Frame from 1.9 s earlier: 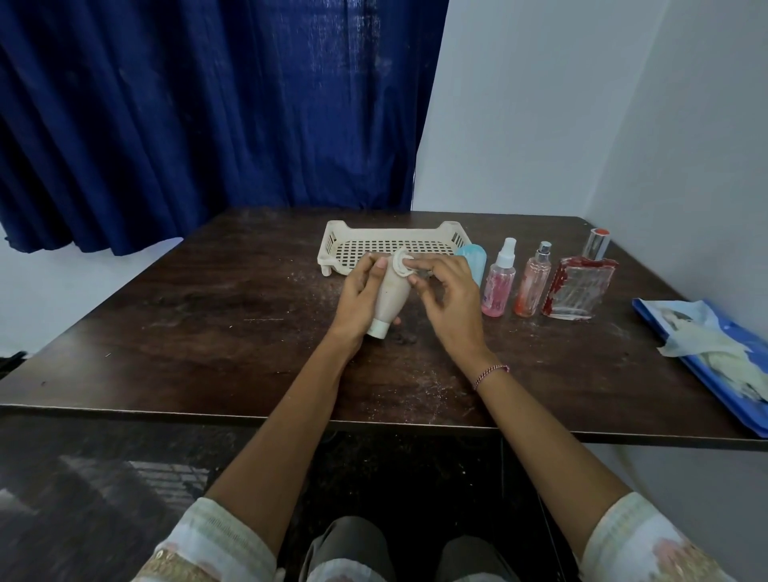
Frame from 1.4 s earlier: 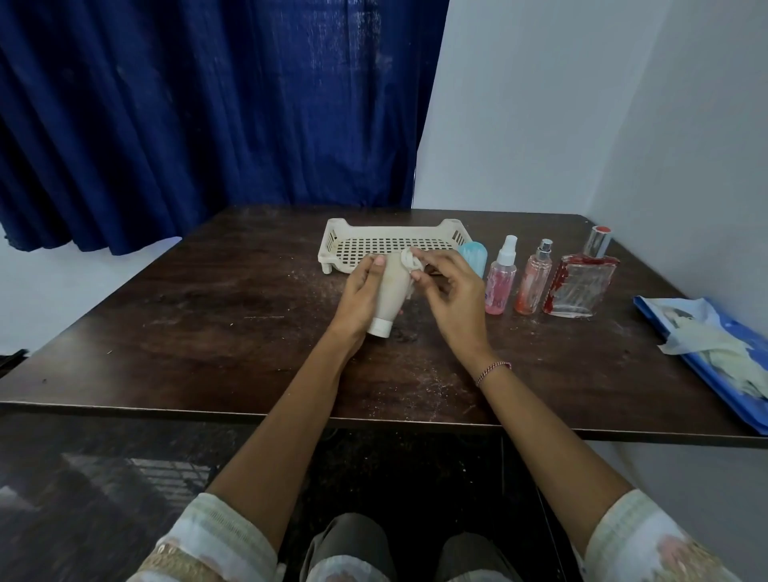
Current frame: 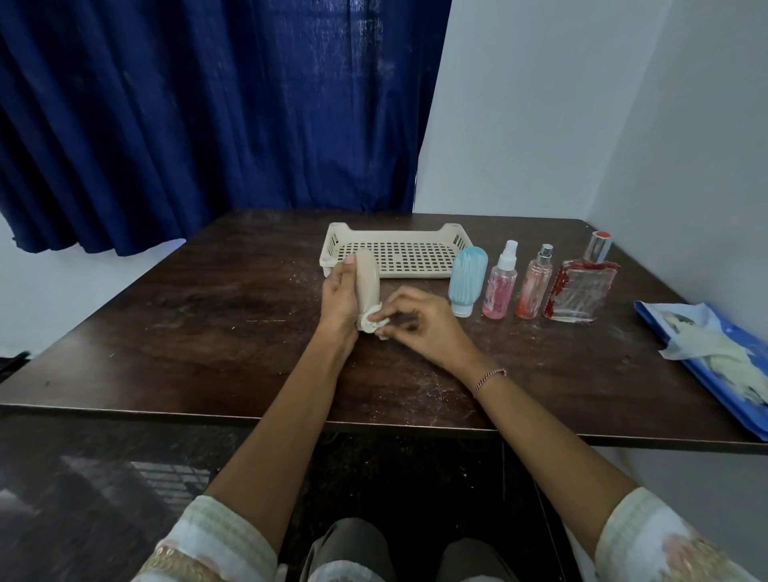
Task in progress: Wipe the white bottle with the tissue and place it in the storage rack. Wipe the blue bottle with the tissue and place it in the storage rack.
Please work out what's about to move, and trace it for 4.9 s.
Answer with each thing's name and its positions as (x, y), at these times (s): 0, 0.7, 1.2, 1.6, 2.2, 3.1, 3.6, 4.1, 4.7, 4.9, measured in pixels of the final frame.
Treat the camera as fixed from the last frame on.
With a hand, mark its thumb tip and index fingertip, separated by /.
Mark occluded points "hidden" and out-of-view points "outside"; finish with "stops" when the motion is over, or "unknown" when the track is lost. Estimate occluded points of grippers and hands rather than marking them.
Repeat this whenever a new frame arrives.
off-white squeeze bottle: (367, 288) (368, 281) (370, 280) (360, 264) (341, 231) stops
blue squeeze bottle: (467, 281) (467, 281) (467, 281) (467, 281) (467, 281) (467, 281) (467, 281) (467, 281) (457, 271) (426, 257)
crumpled white tissue: (372, 319) (397, 317) stops
left hand: (352, 255)/(370, 260) (352, 249)/(359, 252) (358, 250)/(364, 249) (351, 239)/(357, 235) (339, 209)/(344, 207) (324, 205)/(320, 193) (367, 186)/(364, 173) (452, 243)/(457, 228) (445, 253)/(447, 243) (419, 241)/(422, 233)
right hand: (378, 331)/(371, 315) (400, 310)/(393, 300) (393, 296)/(396, 284) (364, 256)/(374, 248) (348, 227)/(358, 221) (353, 220)/(364, 194) (405, 210)/(408, 187) (483, 242)/(476, 231) (473, 240)/(462, 230) (442, 231)/(439, 220)

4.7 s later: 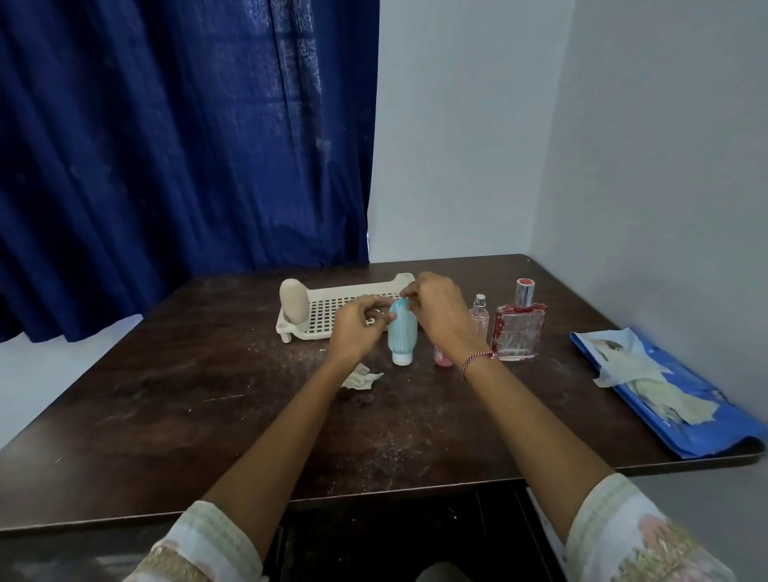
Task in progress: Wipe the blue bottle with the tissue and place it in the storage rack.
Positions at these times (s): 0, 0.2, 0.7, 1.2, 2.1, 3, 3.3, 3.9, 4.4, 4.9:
blue squeeze bottle: (402, 331) (373, 321) (349, 328) (351, 327) (352, 328) (350, 333) (348, 338) (348, 337) (336, 342) (336, 336)
crumpled white tissue: (361, 378) (361, 378) (361, 378) (361, 378) (380, 298) (366, 313) (349, 314) (347, 304) (338, 309) (336, 324)
left hand: (391, 312)/(392, 303) (366, 304)/(368, 296) (341, 307)/(342, 309) (345, 302)/(348, 301) (347, 311)/(357, 299) (356, 319)/(354, 297) (350, 317)/(349, 292) (355, 312)/(348, 292) (336, 310)/(334, 299) (336, 304)/(341, 295)
right hand: (415, 299)/(405, 289) (387, 293)/(384, 282) (356, 306)/(353, 293) (355, 340)/(354, 333) (383, 286)/(384, 282) (360, 301)/(357, 293) (349, 306)/(338, 296) (353, 303)/(343, 289) (343, 315)/(340, 296) (342, 327)/(333, 314)

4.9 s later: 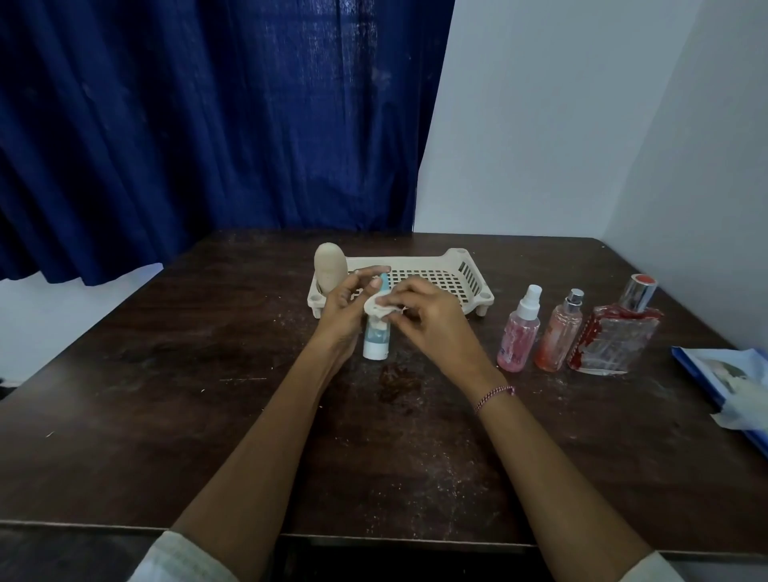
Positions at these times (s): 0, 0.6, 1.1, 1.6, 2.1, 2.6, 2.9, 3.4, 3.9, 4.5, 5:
blue squeeze bottle: (378, 322) (374, 310) (370, 308) (363, 313) (365, 311) (369, 310) (370, 315) (375, 315) (380, 317) stops
crumpled white tissue: (379, 307) (374, 332) (370, 330) (380, 327) (376, 326) (371, 325) (384, 316) (388, 306) (387, 304) (382, 306) (380, 305)
left hand: (382, 282)/(390, 272) (374, 274)/(384, 271) (364, 277)/(378, 270) (346, 274)/(365, 272) (350, 274)/(368, 270) (352, 276)/(372, 272) (355, 276)/(376, 272) (359, 276)/(383, 271) (367, 276)/(389, 274) (376, 275)/(395, 275) (374, 276)/(397, 278)
right hand: (388, 313)/(380, 295) (382, 339)/(369, 323) (375, 336)/(363, 319) (380, 338)/(375, 319) (376, 331)/(375, 316) (376, 328)/(371, 315) (392, 317)/(391, 309) (394, 309)/(394, 303) (388, 306)/(392, 298) (384, 307)/(387, 297) (382, 311)/(380, 299)

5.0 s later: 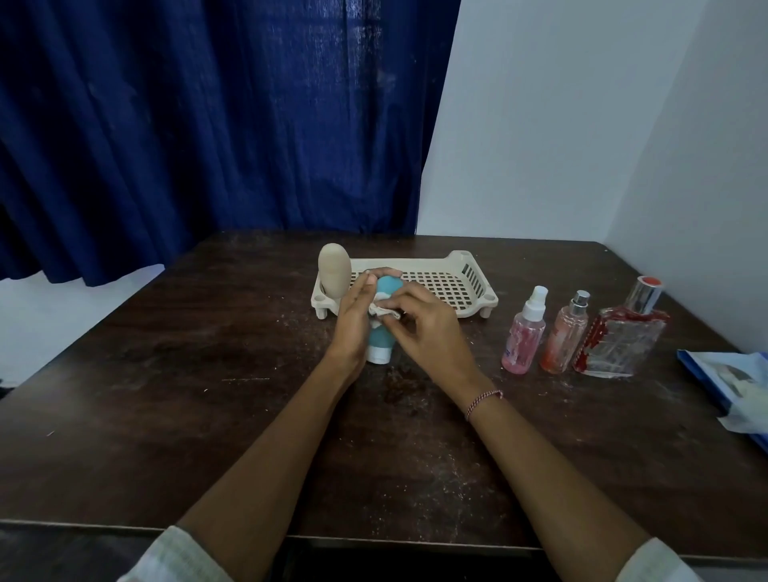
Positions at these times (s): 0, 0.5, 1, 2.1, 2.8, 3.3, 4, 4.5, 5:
blue squeeze bottle: (382, 324) (384, 320) (390, 319) (358, 300) (363, 294) (354, 294) (367, 302) stops
crumpled white tissue: (382, 306) (395, 308) (411, 292) (377, 318) (360, 337) (377, 315) (381, 306) (370, 313) (366, 315)
left hand: (376, 277)/(399, 279) (380, 276)/(398, 273) (385, 274)/(402, 276) (346, 258)/(365, 259) (378, 252)/(384, 247) (345, 257)/(382, 259) (360, 259)/(392, 272) (362, 259)/(395, 274) (364, 261)/(402, 281)
right hand: (384, 312)/(383, 299) (399, 311)/(395, 298) (415, 291)/(416, 281) (375, 325)/(374, 307) (364, 333)/(355, 315) (381, 312)/(374, 300) (387, 305)/(383, 290) (379, 314)/(372, 297) (375, 317)/(366, 299)

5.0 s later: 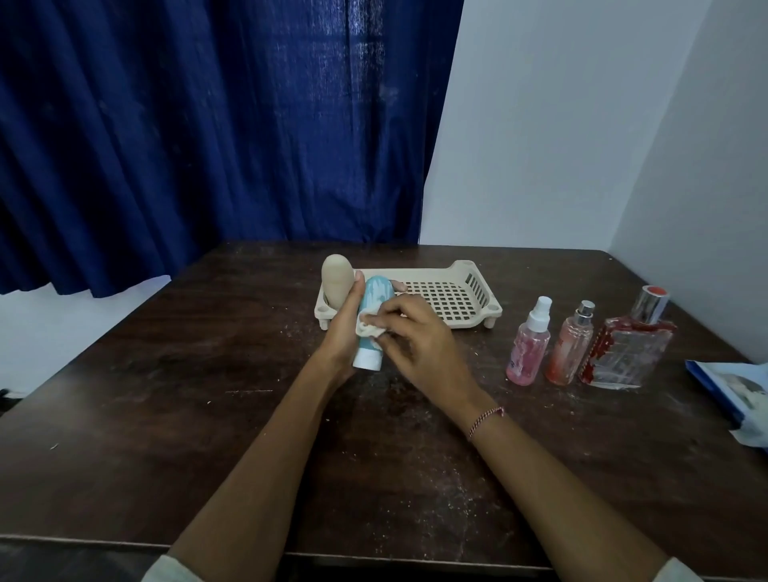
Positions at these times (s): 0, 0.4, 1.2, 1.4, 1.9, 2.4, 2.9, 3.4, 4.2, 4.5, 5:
blue squeeze bottle: (374, 317) (385, 333) (392, 337) (386, 341) (388, 333) (369, 318) (380, 327) (368, 312) (358, 311) (363, 310) (359, 302)
crumpled white tissue: (368, 326) (405, 304) (414, 296) (391, 308) (415, 295) (376, 321) (399, 303) (381, 335) (376, 332) (377, 327) (370, 322)
left hand: (366, 273)/(405, 292) (386, 279)/(413, 312) (389, 282)/(419, 320) (387, 294)/(407, 317) (402, 283)/(411, 316) (363, 272)/(394, 284) (379, 277)/(404, 295) (355, 268)/(386, 279) (343, 269)/(354, 264) (349, 270)/(367, 277) (363, 275)/(349, 257)
right hand: (378, 329)/(369, 310) (411, 303)/(405, 288) (422, 292)/(419, 290) (401, 304)/(391, 289) (420, 293)/(413, 271) (385, 325)/(375, 307) (414, 303)/(403, 283) (389, 332)/(375, 320) (375, 336)/(372, 317) (383, 331)/(372, 312) (384, 327)/(366, 307)

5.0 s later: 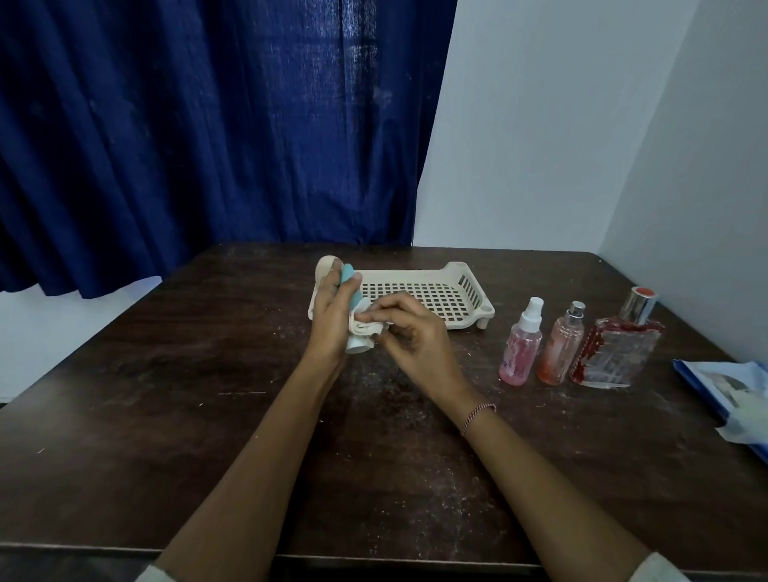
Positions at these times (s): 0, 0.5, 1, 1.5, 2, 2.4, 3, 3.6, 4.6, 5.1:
blue squeeze bottle: (354, 302) (362, 306) (370, 321) (388, 334) (381, 325) (366, 312) (361, 307) (365, 301) (367, 287) (367, 287)
crumpled white tissue: (365, 322) (375, 315) (375, 309) (403, 298) (413, 296) (391, 312) (386, 356) (404, 375) stops
left hand: (358, 276)/(343, 257) (353, 271)/(375, 259) (360, 272)/(398, 279) (391, 285)/(411, 312) (382, 283)/(383, 291) (353, 269)/(360, 275) (351, 268)/(352, 271) (357, 269)/(362, 272) (355, 289)/(349, 278) (351, 290)/(347, 283)
right hand: (379, 328)/(361, 307) (387, 318)/(376, 300) (379, 317)/(376, 297) (411, 300)/(405, 290) (409, 293)/(410, 282) (385, 317)/(390, 303) (388, 361)/(379, 345) (364, 325)/(377, 298) (376, 295)/(385, 284) (379, 296)/(387, 283)

